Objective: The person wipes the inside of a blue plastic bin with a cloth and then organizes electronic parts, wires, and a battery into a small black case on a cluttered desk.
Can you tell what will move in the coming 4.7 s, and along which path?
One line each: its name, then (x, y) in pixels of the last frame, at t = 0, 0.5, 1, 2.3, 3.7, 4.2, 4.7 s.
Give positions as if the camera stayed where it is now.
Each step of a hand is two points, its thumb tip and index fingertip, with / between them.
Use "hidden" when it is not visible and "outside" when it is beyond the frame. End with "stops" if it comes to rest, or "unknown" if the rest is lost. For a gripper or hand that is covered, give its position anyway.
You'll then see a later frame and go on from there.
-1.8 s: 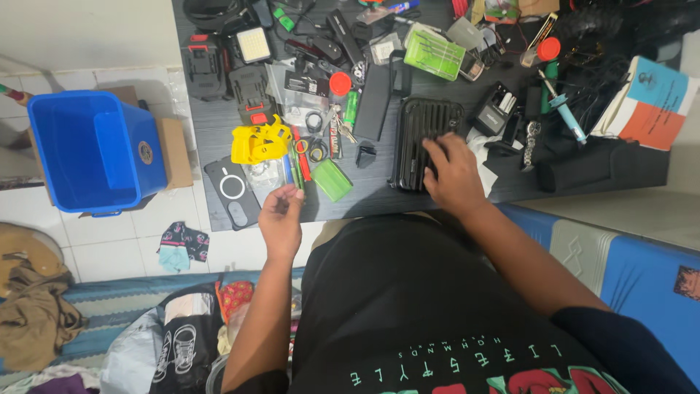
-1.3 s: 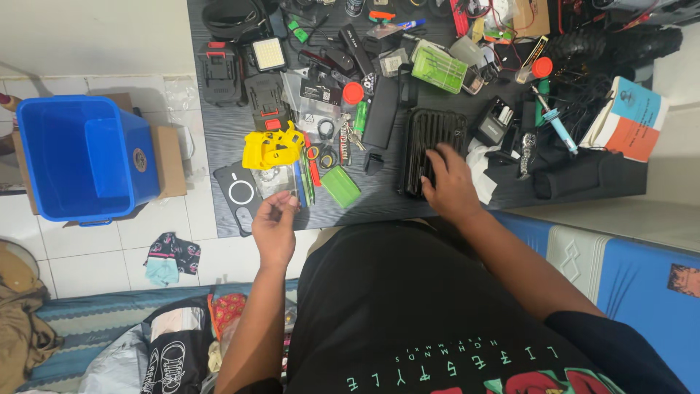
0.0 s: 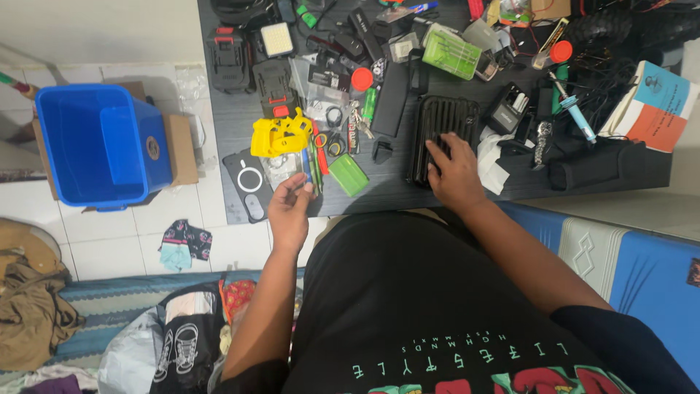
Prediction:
left hand: (310, 188)/(304, 177) (305, 190)/(300, 179) (303, 189)/(299, 180) (350, 131)/(348, 125) (446, 191)/(451, 150) stops
right hand: (431, 168)/(428, 144) (431, 170)/(433, 145) (431, 170)/(435, 145) (447, 180)/(470, 149) outside outside outside

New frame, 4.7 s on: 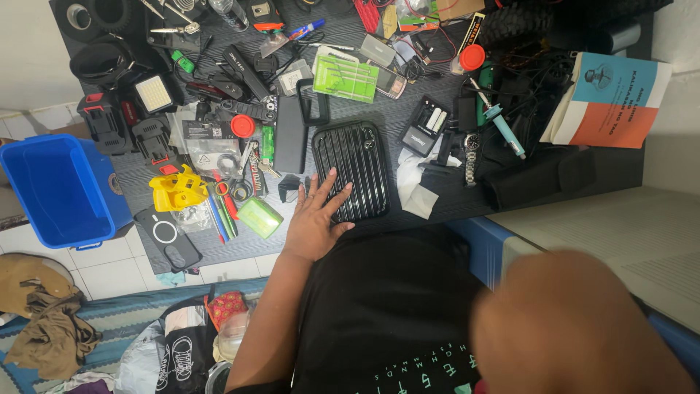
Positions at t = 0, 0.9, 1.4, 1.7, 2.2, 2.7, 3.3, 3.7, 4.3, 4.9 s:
black ribbed hard-shell case: (352, 171) (345, 165) (340, 175) (335, 174) (339, 172) (335, 181) (341, 181) (342, 182) (341, 182) (351, 174)
left hand: (351, 228)/(350, 186) (379, 214)/(310, 156) (333, 219)/(305, 154) (327, 219)/(303, 155) (354, 220)/(297, 161) (352, 225)/(292, 171) (340, 237)/(305, 175) (324, 214)/(304, 183) (330, 203)/(325, 185) (305, 211)/(292, 189)
right hand: (521, 361)/(458, 316) (366, 194)/(367, 165) (373, 204)/(373, 168) (371, 203)/(365, 179) (379, 202)/(367, 186) (371, 210)/(372, 193) (350, 205)/(370, 185) (348, 216)/(365, 204) (381, 226)/(392, 201) (362, 222)/(356, 184)

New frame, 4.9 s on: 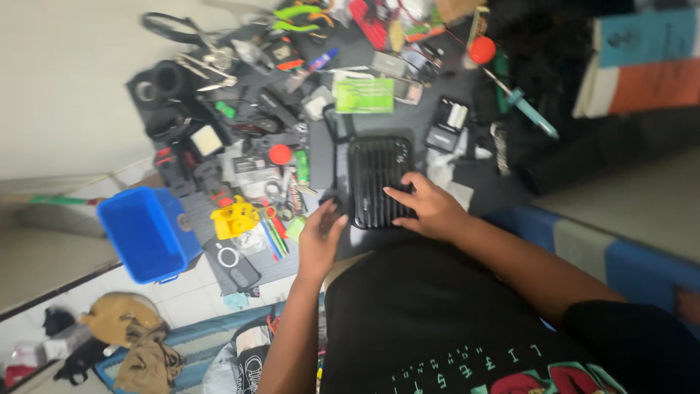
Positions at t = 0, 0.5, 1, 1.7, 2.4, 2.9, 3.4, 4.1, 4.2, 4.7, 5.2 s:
left hand: (343, 222)/(329, 203) (244, 272)/(239, 257) (197, 285)/(192, 264) (202, 278)/(201, 258) (207, 271)/(206, 251) (206, 272)/(205, 253) (205, 271)/(205, 252) (208, 274)/(207, 255) (209, 273)/(207, 255) (233, 266)/(231, 246) (314, 248)/(307, 224)
right hand: (397, 225)/(386, 190) (387, 225)/(378, 196) (363, 249)/(363, 218) (368, 249)/(366, 212) (369, 251)/(368, 209) (368, 250)/(366, 209) (367, 250)/(367, 208) (367, 250)/(368, 209) (367, 250)/(368, 209) (368, 255)/(365, 214) (406, 219)/(416, 195)

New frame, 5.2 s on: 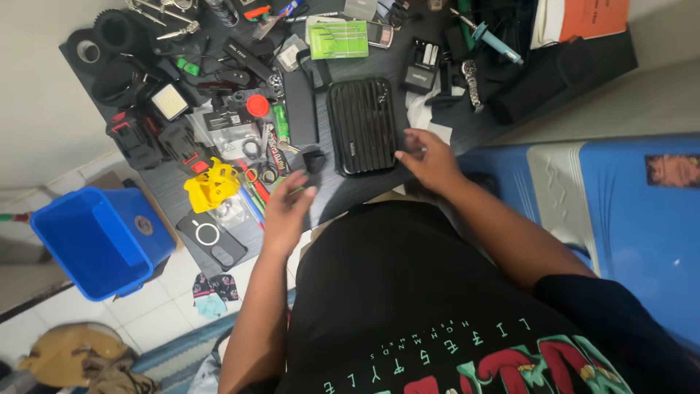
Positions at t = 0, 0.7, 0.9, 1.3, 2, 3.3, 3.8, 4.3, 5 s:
black ribbed hard-shell case: (363, 126) (375, 117) (378, 113) (381, 114) (410, 108) hidden hidden outside (367, 131)
left hand: (312, 193)/(299, 174) (366, 137)/(362, 139) (367, 139)/(361, 131) (373, 146)/(364, 134) (397, 144)/(377, 118) (365, 159)/(357, 143) (364, 159)/(355, 143) (359, 156)/(348, 141) (389, 135)/(328, 134)
right hand: (398, 158)/(405, 132) (394, 152)/(405, 115) (405, 151)/(402, 111) (409, 147)/(402, 125) (436, 144)/(449, 96) unknown

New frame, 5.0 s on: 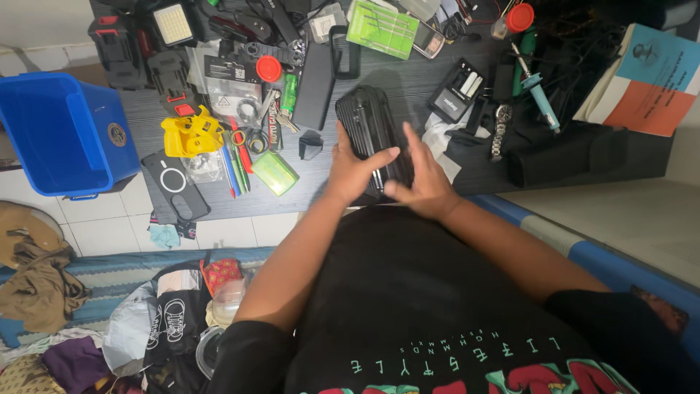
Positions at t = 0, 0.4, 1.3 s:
left hand: (395, 154)/(333, 123) (358, 156)/(335, 115) (372, 160)/(324, 124)
right hand: (382, 196)/(406, 125) (405, 157)/(417, 123) (368, 136)/(370, 123)

